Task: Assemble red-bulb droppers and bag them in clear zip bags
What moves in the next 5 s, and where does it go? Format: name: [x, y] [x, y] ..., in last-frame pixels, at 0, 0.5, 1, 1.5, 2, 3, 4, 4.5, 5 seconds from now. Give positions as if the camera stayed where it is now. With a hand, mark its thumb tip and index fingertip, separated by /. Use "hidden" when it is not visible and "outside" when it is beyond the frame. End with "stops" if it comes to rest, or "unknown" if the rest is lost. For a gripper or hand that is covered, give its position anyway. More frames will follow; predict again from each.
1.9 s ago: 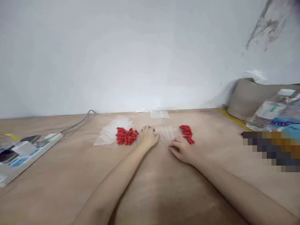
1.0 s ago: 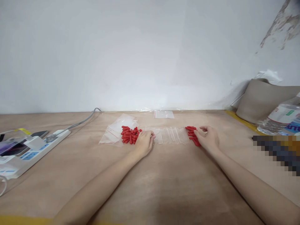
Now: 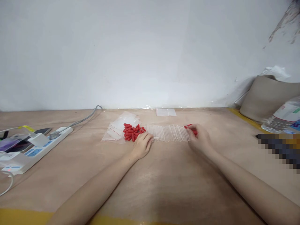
red rubber bulb: [188, 128] [168, 138] [167, 139] [169, 142] [169, 143] [170, 143] [188, 121] [183, 125] [183, 125]
clear dropper tube: [153, 137] [157, 138] [158, 139] [160, 141] [161, 142] [161, 143] [189, 131] stops
left hand: [152, 139]/[154, 139] [155, 139]/[157, 138] [157, 141]/[159, 139] [155, 143]/[161, 141] [157, 144]/[162, 142] [159, 145]/[161, 143] [157, 141]/[158, 139] [157, 141]/[157, 139] [165, 132]/[161, 130]
right hand: [189, 130]/[188, 129] [168, 140]/[163, 138] [165, 142]/[162, 140] [166, 143]/[164, 144] [165, 144]/[163, 145] [165, 144]/[167, 145] [185, 123]/[187, 124] [191, 124]/[193, 124] [192, 123]/[193, 125]

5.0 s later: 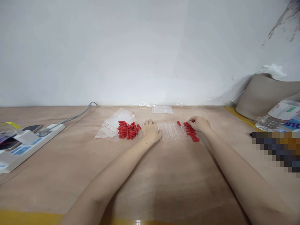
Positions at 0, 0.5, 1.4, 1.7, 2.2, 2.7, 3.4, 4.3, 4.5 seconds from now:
red rubber bulb: [187, 124] [189, 115] [164, 139] [163, 141] [164, 142] stops
clear dropper tube: hidden [154, 130] [155, 139] [155, 140] [155, 142] stops
left hand: [161, 130]/[156, 128] [162, 128]/[159, 127] [151, 140]/[154, 138] [151, 141]/[155, 139] [152, 142]/[157, 140] [151, 143]/[157, 141] [153, 140]/[155, 140] [154, 143]/[154, 143] [154, 143]/[155, 144]
right hand: [188, 121]/[189, 123] [185, 114]/[185, 115] [164, 140]/[160, 139] [163, 141]/[160, 140] [163, 144]/[160, 143] [162, 143]/[160, 143] [162, 142]/[162, 143] [160, 144]/[160, 145] [160, 144]/[160, 145]

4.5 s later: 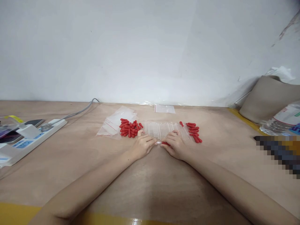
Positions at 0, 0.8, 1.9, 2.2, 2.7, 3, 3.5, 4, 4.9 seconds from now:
red rubber bulb: [165, 143] [192, 116] [185, 125] stops
clear dropper tube: [156, 142] [190, 128] [186, 134] stops
red rubber bulb: hidden hidden [190, 125] [191, 125] [195, 118] [179, 121] [166, 139] [165, 139] [164, 143]
clear dropper tube: hidden hidden hidden hidden [166, 129] [161, 131] [157, 137] [157, 139] [157, 142]
left hand: [156, 142]/[157, 143] [155, 140]/[156, 133] [163, 134]/[162, 132] [172, 128]/[166, 127] [172, 127]/[167, 126] [156, 132]/[157, 133] [153, 138]/[156, 138] [151, 139]/[156, 139] [153, 141]/[158, 141]
right hand: [162, 144]/[162, 145] [189, 111]/[190, 110] [190, 122]/[191, 122] [189, 124]/[190, 125] [190, 119]/[192, 120] [177, 122]/[176, 119] [166, 140]/[161, 137] [166, 141]/[161, 139] [163, 144]/[161, 143]

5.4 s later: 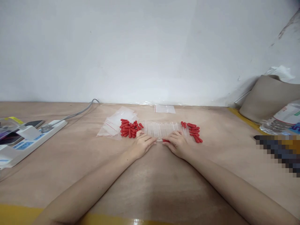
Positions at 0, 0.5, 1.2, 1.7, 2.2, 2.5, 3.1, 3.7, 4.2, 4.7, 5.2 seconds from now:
red rubber bulb: [165, 141] [164, 144] [173, 131] [187, 118] [180, 124] stops
clear dropper tube: [157, 141] [156, 143] [164, 136] [185, 130] [183, 132] stops
red rubber bulb: hidden hidden hidden hidden [191, 125] [191, 125] [195, 119] [167, 138] [168, 139] [168, 140] [167, 142]
clear dropper tube: hidden hidden hidden hidden hidden hidden [169, 128] [157, 135] [159, 138] [159, 139] [159, 142]
left hand: [156, 142]/[157, 140] [156, 144]/[158, 143] [159, 145]/[158, 135] [157, 143]/[158, 140] [156, 140]/[156, 139] [170, 130]/[167, 131] [177, 126]/[172, 126] [149, 137]/[154, 135] [151, 138]/[157, 137] stops
right hand: [164, 142]/[163, 140] [162, 144]/[161, 144] [173, 129]/[170, 127] [183, 118]/[186, 119] [190, 119]/[191, 120] [189, 125]/[191, 126] [191, 120]/[193, 123] [167, 140]/[164, 138] [167, 140]/[164, 138] [167, 142]/[164, 141] [166, 144]/[165, 144]

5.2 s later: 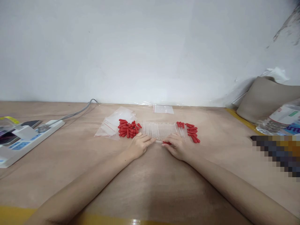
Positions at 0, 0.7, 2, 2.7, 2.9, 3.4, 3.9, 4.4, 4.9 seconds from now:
red rubber bulb: [165, 142] [165, 141] [164, 143] [167, 146] [169, 141] [186, 116] [182, 122] stops
clear dropper tube: [157, 142] [157, 140] [156, 143] [158, 145] [159, 142] [186, 128] [184, 131] stops
left hand: [149, 140]/[156, 139] [151, 140]/[156, 139] [154, 143]/[157, 142] [155, 145]/[158, 145] [155, 143]/[159, 142] [154, 140]/[155, 130] [154, 141]/[154, 134] [173, 130]/[169, 130] [178, 129]/[173, 126]
right hand: [164, 144]/[163, 144] [162, 143]/[161, 142] [161, 145]/[160, 144] [162, 151]/[162, 147] [163, 146]/[162, 143] [180, 113]/[182, 115] [186, 119]/[188, 120] [190, 128]/[191, 127] [190, 128]/[190, 128]

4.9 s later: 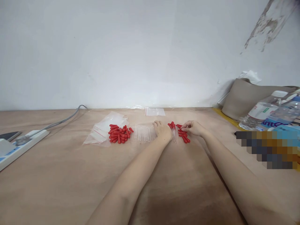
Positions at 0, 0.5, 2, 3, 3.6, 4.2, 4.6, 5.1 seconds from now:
red rubber bulb: [184, 127] [185, 124] [157, 144] [158, 137] [172, 121] [172, 126] stops
clear dropper tube: [162, 131] [154, 131] [149, 145] [151, 141] [173, 132] [174, 134] stops
left hand: [170, 131]/[165, 129] [153, 131]/[152, 132] [142, 144]/[148, 145] [147, 147]/[151, 143] [148, 147]/[152, 144] [146, 143]/[142, 147] [146, 136]/[144, 138] [153, 130]/[148, 131]
right hand: [181, 130]/[181, 130] [182, 125]/[182, 125] [156, 146]/[154, 147] [153, 140]/[151, 136] [169, 121]/[169, 121] [184, 124]/[184, 124] [179, 125]/[180, 126] [180, 122]/[180, 121]

